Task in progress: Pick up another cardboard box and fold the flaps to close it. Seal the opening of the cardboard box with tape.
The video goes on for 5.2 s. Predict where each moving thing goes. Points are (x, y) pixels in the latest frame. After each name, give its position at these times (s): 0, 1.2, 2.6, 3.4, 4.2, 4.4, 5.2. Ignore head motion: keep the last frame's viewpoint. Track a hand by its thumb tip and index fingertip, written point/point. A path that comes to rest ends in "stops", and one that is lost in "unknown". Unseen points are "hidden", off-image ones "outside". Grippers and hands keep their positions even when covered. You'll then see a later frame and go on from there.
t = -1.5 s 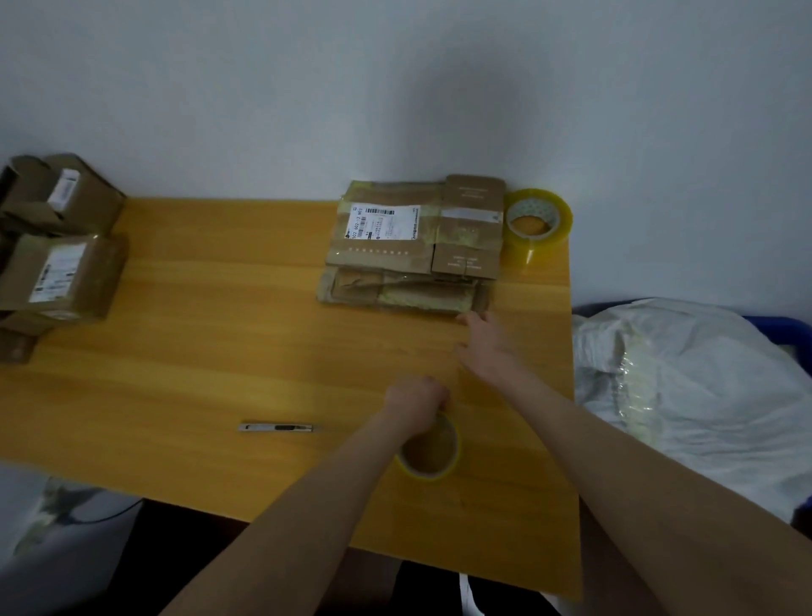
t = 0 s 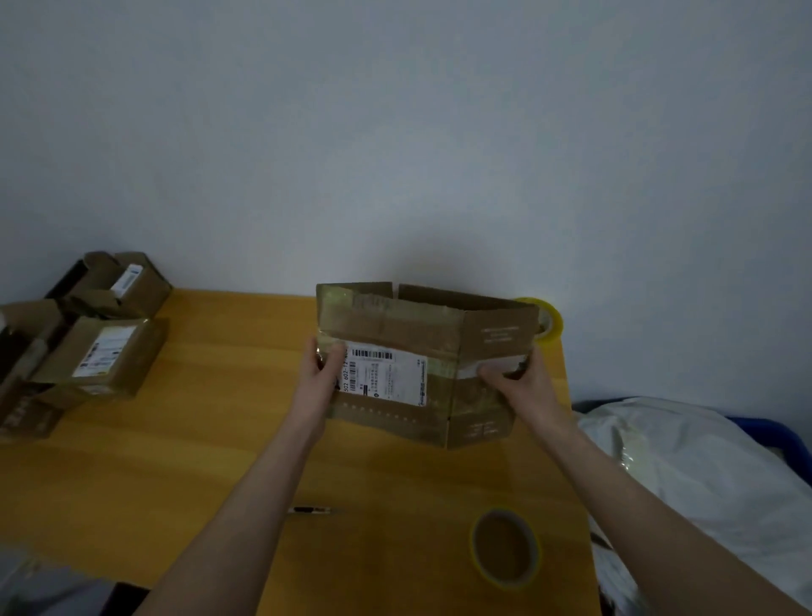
brown cardboard box with white label: (425, 366) (404, 409) (405, 405) (405, 409) (401, 439) stops
thin yellow tape roll: (505, 547) (505, 547) (505, 547) (505, 547) (505, 547) (505, 547) (494, 497)
left hand: (346, 345)/(344, 338) (354, 438)/(347, 436) (357, 426)/(370, 405) (374, 412)/(329, 355) (385, 461)/(360, 392) (382, 460)/(367, 396) (369, 452)/(379, 392)
right hand: (478, 365)/(501, 340) (449, 449)/(481, 388) (434, 433)/(448, 391) (441, 423)/(478, 341) (426, 473)/(447, 403) (427, 476)/(447, 414) (496, 489)/(493, 473)

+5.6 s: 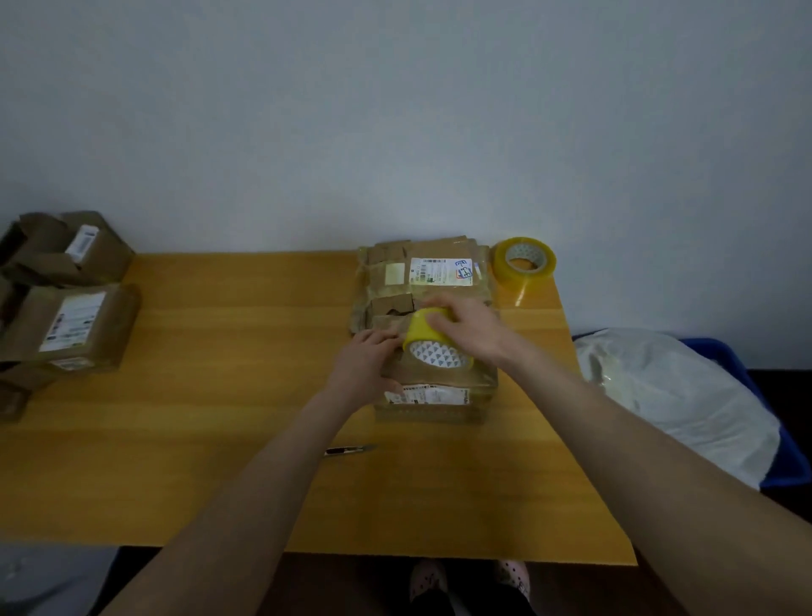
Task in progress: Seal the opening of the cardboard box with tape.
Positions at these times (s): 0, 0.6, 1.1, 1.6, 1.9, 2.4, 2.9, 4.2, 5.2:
brown cardboard box with white label: (434, 372) (435, 368) (435, 368) (432, 370) (439, 370) (440, 368) (439, 368) (410, 362) (408, 359)
thin yellow tape roll: (435, 340) (419, 333) (448, 325) (440, 334) (438, 336) (473, 341) (489, 345) (504, 371) (522, 372)
left hand: (402, 385)/(401, 332) (386, 320)/(389, 332) (336, 332)/(342, 343) (363, 363)/(337, 349) (404, 365)/(387, 326) (420, 387)/(390, 333) (442, 384)/(431, 335) (467, 388)/(425, 335) (469, 380)/(460, 332)
right hand: (425, 313)/(417, 304) (399, 344)/(408, 301) (426, 334)/(420, 288) (417, 340)/(410, 295) (412, 346)/(406, 298) (468, 348)/(447, 304) (478, 329)/(473, 323) (479, 354)/(503, 368) (507, 361)/(506, 353)

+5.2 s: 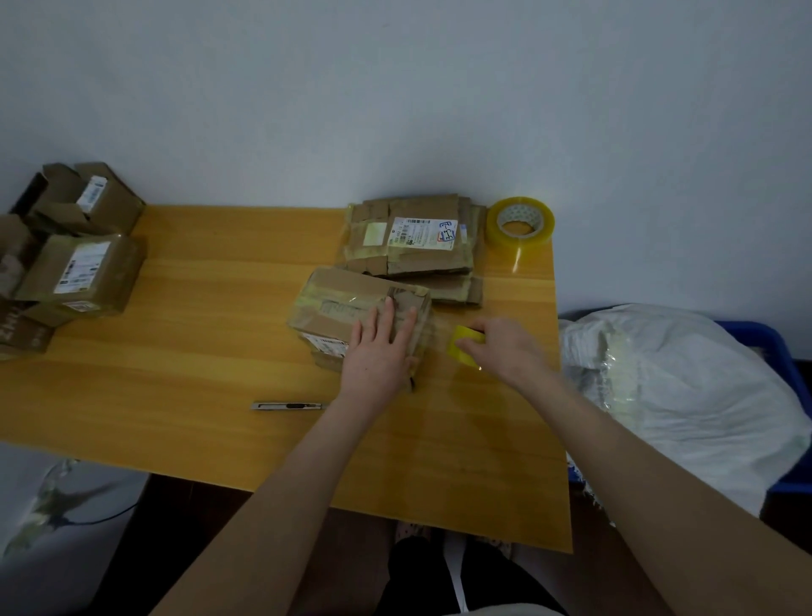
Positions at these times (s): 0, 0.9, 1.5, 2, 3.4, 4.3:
thin yellow tape roll: (469, 348) (445, 352) (441, 363) (451, 362) (460, 363) (483, 365)
slim silver and black utility knife: (289, 406) (289, 406) (298, 408) (389, 348) hidden (440, 382)
left hand: (415, 351)/(410, 300) (384, 364)/(378, 331) (279, 407)/(286, 395) (376, 369)/(385, 329) (392, 355)/(408, 348) (423, 407)/(435, 387)
right hand: (457, 334)/(464, 325) (436, 340)/(437, 330) (435, 344)/(442, 336) (442, 327)/(448, 325) (453, 318)/(453, 328) (484, 322)/(486, 328)

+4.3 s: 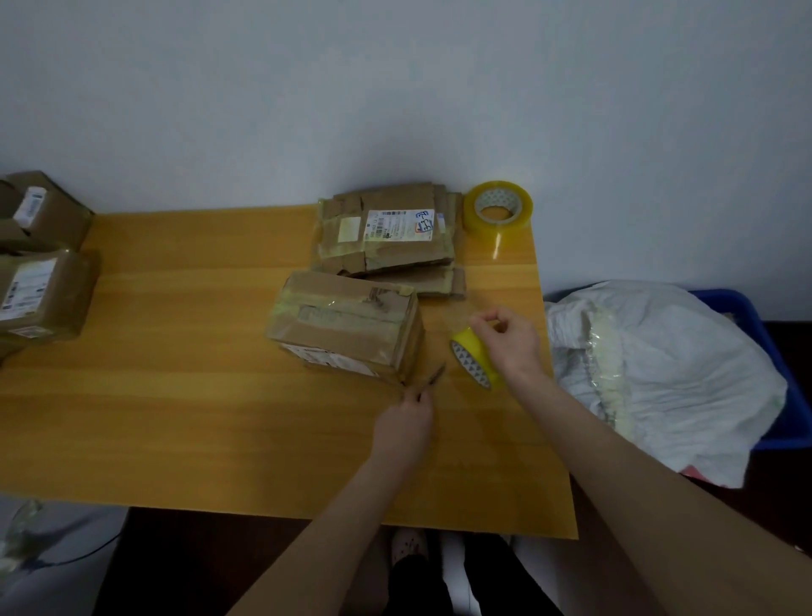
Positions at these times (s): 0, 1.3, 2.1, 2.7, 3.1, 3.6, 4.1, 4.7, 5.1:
brown cardboard box with white label: (345, 325) (321, 337) (382, 336) (380, 339) (374, 343) stops
thin yellow tape roll: (475, 358) (398, 346) (442, 376) (457, 388) (450, 392) (440, 418) (445, 430) (451, 429) (452, 420)
slim silver and black utility knife: (431, 380) (417, 434) stops
left hand: (416, 408)/(426, 384) (358, 363)/(286, 330) (367, 390)/(359, 323) (391, 393)/(383, 315) (404, 343)/(400, 349) (372, 370)/(371, 380) (323, 375)/(326, 390) (286, 381)/(292, 393) (284, 372)/(286, 384)
right hand: (471, 314)/(474, 319) (392, 327)/(389, 319) (448, 351)/(449, 343) (458, 362)/(457, 355) (432, 375)/(436, 355) (418, 418)/(435, 412) (420, 424)/(441, 423) (438, 418)/(448, 400) (434, 405)/(450, 397)

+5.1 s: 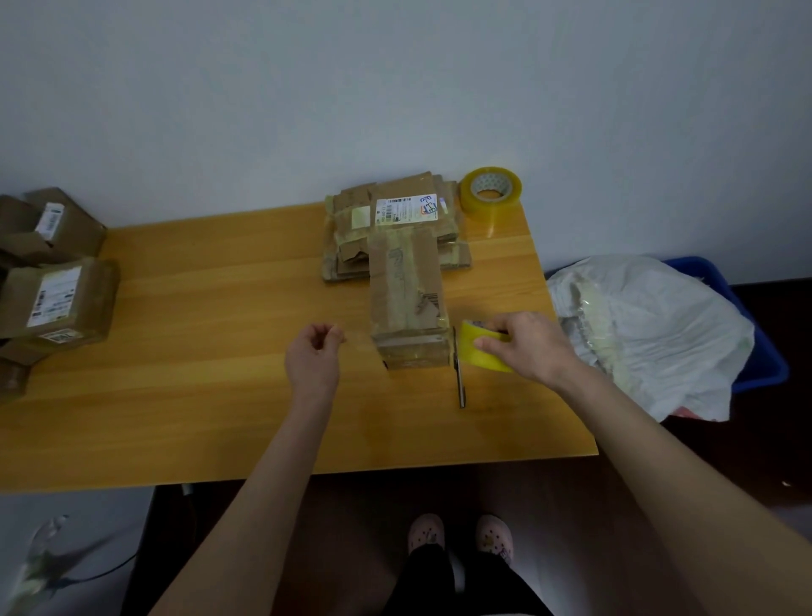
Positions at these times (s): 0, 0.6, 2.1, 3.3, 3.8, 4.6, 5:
brown cardboard box with white label: (407, 296) (407, 296) (364, 292) stops
thin yellow tape roll: (487, 347) (476, 321) (446, 322) (436, 350) (431, 351) (459, 322) (472, 324)
slim silver and black utility knife: (459, 373) (459, 373) (459, 373) (451, 296) (402, 308) stops
left hand: (333, 326)/(338, 333) (341, 327)/(348, 333) (381, 346)/(390, 313) (409, 319)/(401, 302) (387, 319)/(387, 313) (380, 325)/(379, 306) (380, 324)/(377, 304)
right hand: (471, 334)/(481, 332) (462, 308)/(473, 301) (435, 316)/(438, 301) (450, 332)/(463, 338) (429, 343)/(447, 337) (446, 322)/(452, 300) (458, 314)/(458, 298)

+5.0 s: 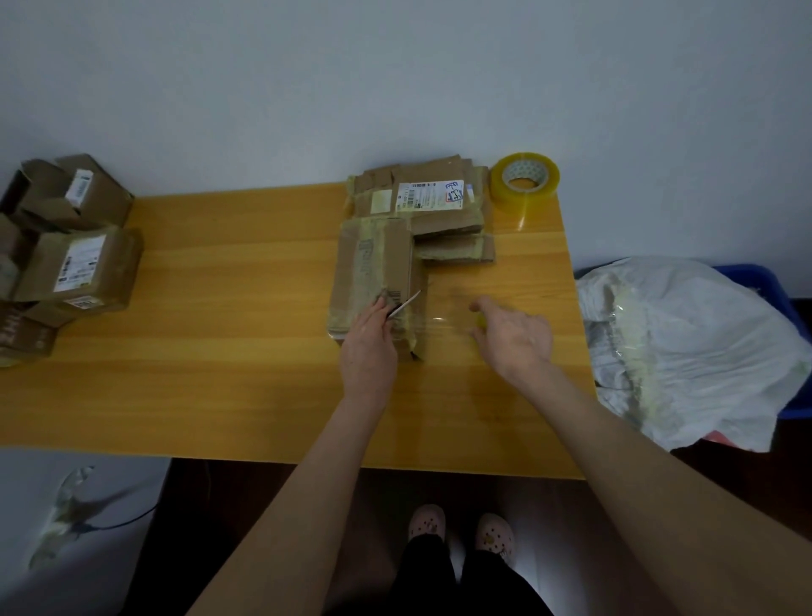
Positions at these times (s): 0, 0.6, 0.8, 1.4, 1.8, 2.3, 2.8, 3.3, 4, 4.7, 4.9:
thin yellow tape roll: (486, 328) (482, 333) (482, 334) (470, 336) (471, 341) (500, 359) (491, 357) (482, 340) (466, 380) stops
slim silver and black utility knife: (400, 306) (424, 332) (425, 336) (429, 337) (427, 338) (433, 374) (357, 381) stops
left hand: (386, 320)/(385, 299) (410, 358)/(410, 319) (408, 362)/(409, 319) (408, 358)/(418, 320) (402, 348)/(417, 333) (413, 372)/(412, 366) (469, 321)/(459, 300) (459, 301)/(450, 300) (354, 320)/(341, 288) (350, 325)/(331, 291) (342, 318)/(333, 297)
right hand: (471, 316)/(474, 298) (474, 307)/(478, 314) (474, 306)/(478, 315) (469, 303)/(473, 314) (464, 305)/(468, 317) (489, 313)/(496, 322) (482, 318)/(488, 325) (471, 321)/(492, 285) (381, 326)/(403, 291) (395, 326)/(402, 285) (396, 319)/(420, 284)

